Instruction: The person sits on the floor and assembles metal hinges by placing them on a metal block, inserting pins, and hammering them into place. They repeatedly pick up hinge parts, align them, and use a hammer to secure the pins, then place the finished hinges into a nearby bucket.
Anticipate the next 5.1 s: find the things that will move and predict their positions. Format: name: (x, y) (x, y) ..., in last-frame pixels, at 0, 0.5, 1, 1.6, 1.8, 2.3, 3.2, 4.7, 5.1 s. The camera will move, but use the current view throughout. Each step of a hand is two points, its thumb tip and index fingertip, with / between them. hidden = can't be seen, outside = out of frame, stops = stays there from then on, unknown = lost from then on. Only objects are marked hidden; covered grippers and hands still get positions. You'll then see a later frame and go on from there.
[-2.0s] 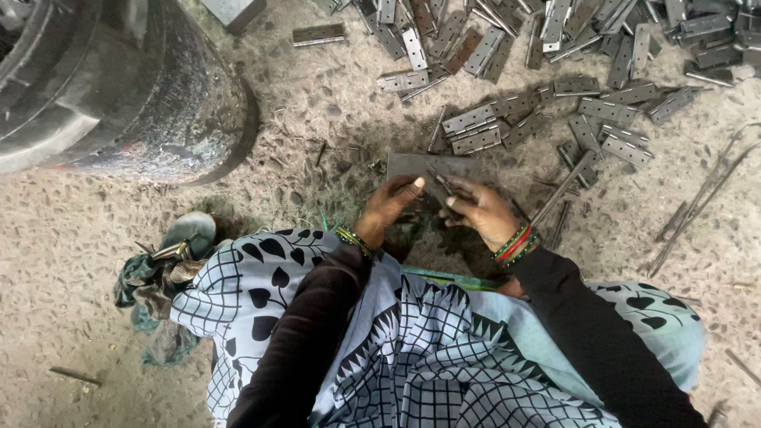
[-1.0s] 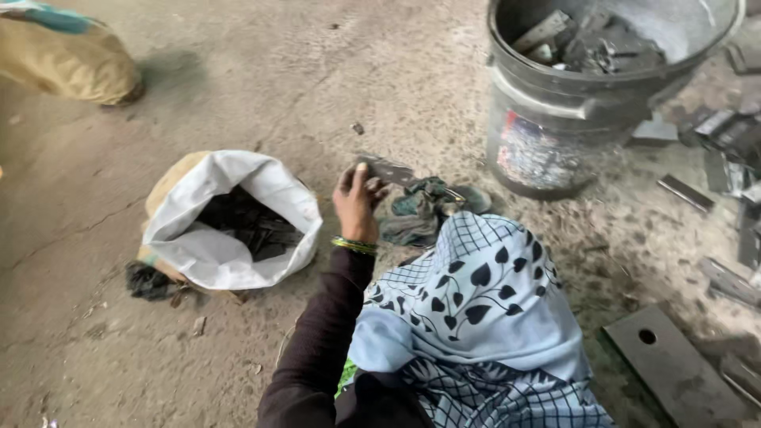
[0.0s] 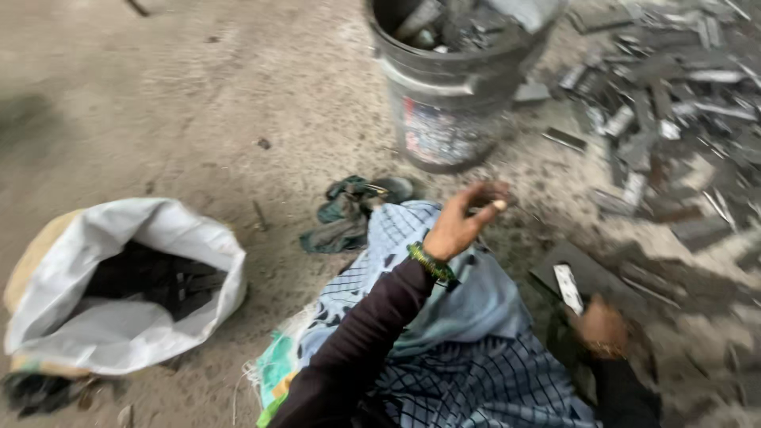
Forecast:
steel hinge: (568, 289) (609, 286) (586, 267) (581, 248) (570, 253) (564, 256) (566, 257) hidden hidden
steel hinge: hidden hidden hidden (691, 270) (604, 293) (597, 297) (619, 286) hidden hidden
steel hinge: (666, 266) (666, 266) (666, 266) (666, 266) (666, 266) (666, 266) (666, 266) (679, 278) (656, 285)
left hand: (486, 208)/(488, 193) (571, 257)/(568, 260) (580, 257)/(578, 266) (580, 242)/(589, 243) (578, 251)/(576, 259) (581, 266)/(574, 268) (580, 269)/(561, 261) (569, 251)/(574, 258) (578, 258)/(580, 263)
right hand: (561, 308)/(592, 308) (585, 305)/(580, 308) (596, 299)/(592, 298) (681, 291)/(698, 277) (607, 313)/(620, 285) (600, 303)/(620, 298) (620, 289)/(612, 294) (664, 287)/(668, 288) (636, 298)/(635, 303)

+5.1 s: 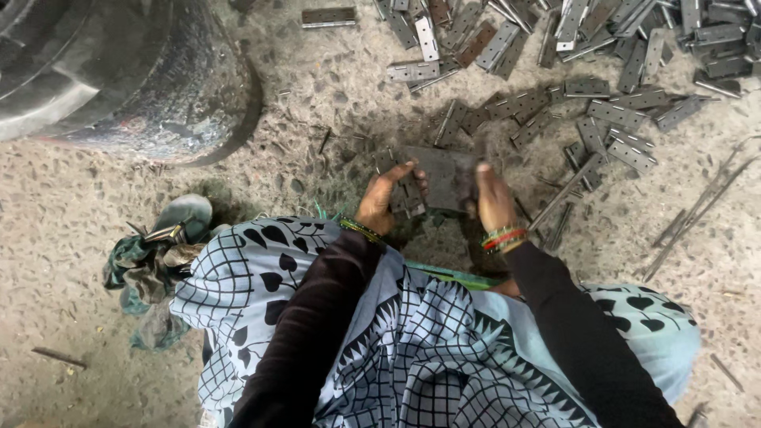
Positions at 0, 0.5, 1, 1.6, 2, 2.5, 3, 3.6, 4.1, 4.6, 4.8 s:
steel hinge: (485, 155) (445, 177) hidden hidden hidden hidden hidden hidden hidden hidden hidden
steel hinge: hidden hidden (425, 86) (465, 111) (494, 144) (434, 183) hidden hidden hidden hidden hidden
steel hinge: (414, 71) (414, 71) (414, 67) (437, 94) (437, 94) (437, 94) (437, 94) (469, 58) (453, 173) (416, 193) hidden
stack of steel hinges: (402, 185) (393, 188) (379, 164) (393, 167) (394, 179) (394, 179) (390, 168) (383, 164) (390, 170) (396, 175) (388, 168)
left hand: (408, 166)/(415, 164) (414, 169)/(406, 173) (399, 163)/(399, 158) (405, 162)/(412, 162) (412, 172)/(416, 172) (423, 181)/(417, 175) (411, 164)/(416, 165) (406, 157)/(406, 155) (413, 167)/(412, 164) (419, 175)/(418, 180) (406, 171)/(409, 170)
right hand: (480, 168)/(484, 164) (458, 181)/(463, 182) (420, 103)/(425, 77) (459, 137)/(481, 117) (486, 177)/(480, 178) (453, 186)/(450, 186) (442, 145)/(441, 140) (485, 86)/(495, 44) (465, 193)/(473, 172) (430, 201)/(429, 187) (436, 178)/(430, 170)

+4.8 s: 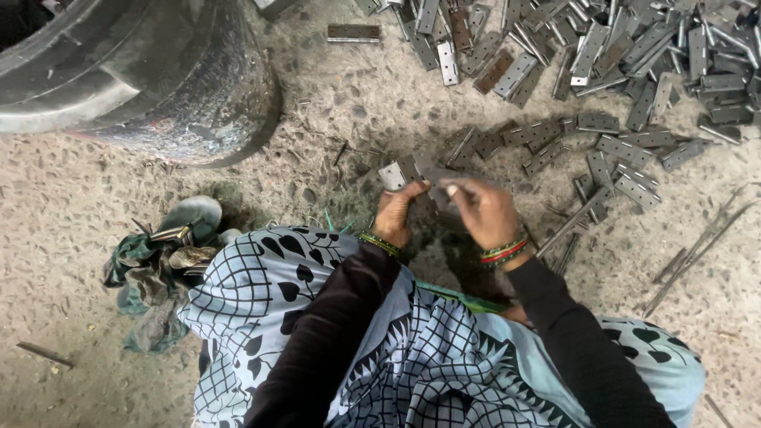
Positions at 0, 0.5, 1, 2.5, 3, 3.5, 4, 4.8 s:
steel hinge: (463, 147) (466, 143) (492, 194) (440, 196) hidden hidden hidden hidden
steel hinge: hidden hidden hidden hidden (555, 163) (500, 170) (466, 193) hidden
stack of steel hinges: (405, 181) (399, 171) (413, 177) (413, 183) (414, 185) (414, 183) (415, 182) (453, 186)
left hand: (424, 185)/(425, 184) (413, 168)/(415, 154) (429, 174)/(430, 165) (438, 184)/(438, 180) (435, 176)/(441, 172) (437, 174)/(441, 171) (438, 177)/(431, 173) (469, 203)/(468, 173)
right hand: (452, 194)/(446, 186) (479, 146)/(473, 129) (497, 199)/(505, 197) (445, 209)/(441, 198) (546, 174)/(551, 157) (500, 183)/(504, 174) (486, 187)/(487, 187) (547, 214)/(564, 226)

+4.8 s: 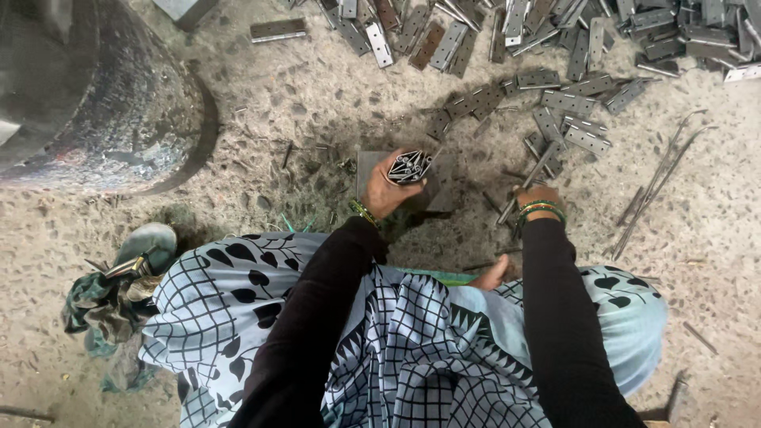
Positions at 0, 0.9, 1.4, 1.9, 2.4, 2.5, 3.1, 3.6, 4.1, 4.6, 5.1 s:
steel rod hammer: (528, 182) (438, 150) (426, 157) (467, 153) (490, 148) (481, 158) (465, 198) stops
stack of steel hinges: (408, 168) (414, 167) (412, 168) (404, 164) (233, 56) outside outside hidden hidden hidden hidden
steel hinge: (543, 156) (543, 156) (543, 156) (543, 156) (543, 156) (543, 156) (543, 156) (543, 156) (526, 141) (420, 178) (438, 168)
left hand: (424, 182)/(419, 153) (423, 191)/(421, 158) (425, 193)/(421, 156) (417, 178)/(414, 154) (237, 83)/(246, 70) (42, 48)/outside (302, 157)/(300, 124) (402, 204)/(406, 193) (407, 201)/(409, 192) (403, 201)/(402, 192) (401, 200)/(404, 193)
right hand: (514, 181)/(533, 191) (474, 196)/(470, 205) (451, 205)/(458, 208) (482, 183)/(477, 205) (489, 171)/(494, 179) (479, 177)/(488, 187) (485, 185)/(492, 176) (584, 137)/(590, 135) (523, 152)/(543, 132) (435, 195)/(435, 168) (452, 166)/(458, 159)

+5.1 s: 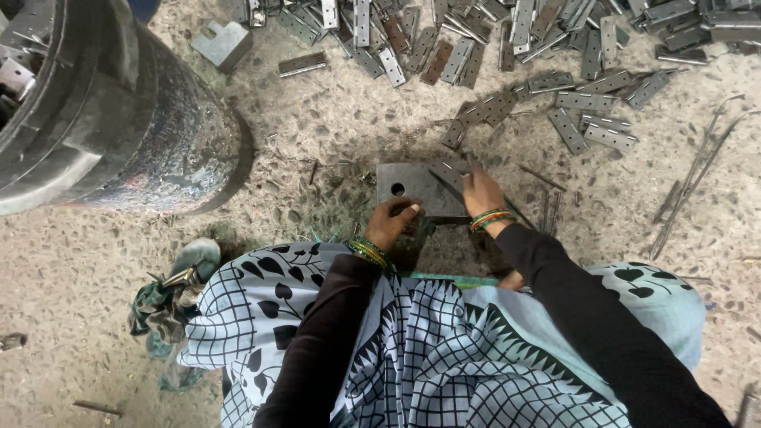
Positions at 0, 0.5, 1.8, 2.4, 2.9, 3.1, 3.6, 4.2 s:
steel hinge: (448, 178) (418, 173) (442, 167) (427, 192) (406, 178) (404, 179) (386, 185) (381, 192)
steel hinge: hidden hidden (452, 135) (452, 135) (452, 135) (454, 142) (491, 146) (449, 164)
left hand: (414, 209)/(418, 204) (415, 211)/(417, 205) (411, 200)/(416, 199) (414, 197)/(413, 188) (396, 186)/(403, 178) (397, 182)/(398, 175) (395, 182)/(393, 168) (397, 185)/(379, 185)
right hand: (462, 176)/(467, 169) (441, 186)/(425, 169) (450, 187)/(455, 189) (445, 194)/(444, 196) (429, 178)/(423, 180) (451, 139)/(457, 134) (492, 150)/(497, 135) (453, 178)/(454, 174)

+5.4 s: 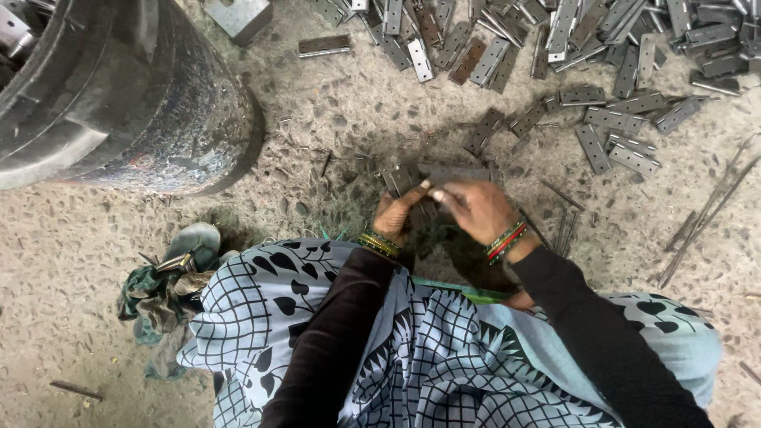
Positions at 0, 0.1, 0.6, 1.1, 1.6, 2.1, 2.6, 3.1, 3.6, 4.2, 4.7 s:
dark metal hinge: (483, 131) (483, 131) (502, 106) (466, 190) (434, 184) (429, 174) hidden hidden hidden hidden hidden
steel hinge: (592, 149) (592, 149) (592, 149) (592, 149) (592, 149) (592, 149) (598, 141) (567, 93) (482, 155) (441, 185) (450, 181)
right hand: (446, 194)/(440, 186) (464, 163)/(459, 153) (506, 117)/(514, 96) (472, 205)/(479, 178) (450, 201)/(452, 189) (449, 199)/(446, 188) (588, 160)/(614, 145) (576, 125)/(566, 125) (488, 185)/(485, 190) (458, 201)/(466, 190) (471, 189)/(466, 183)

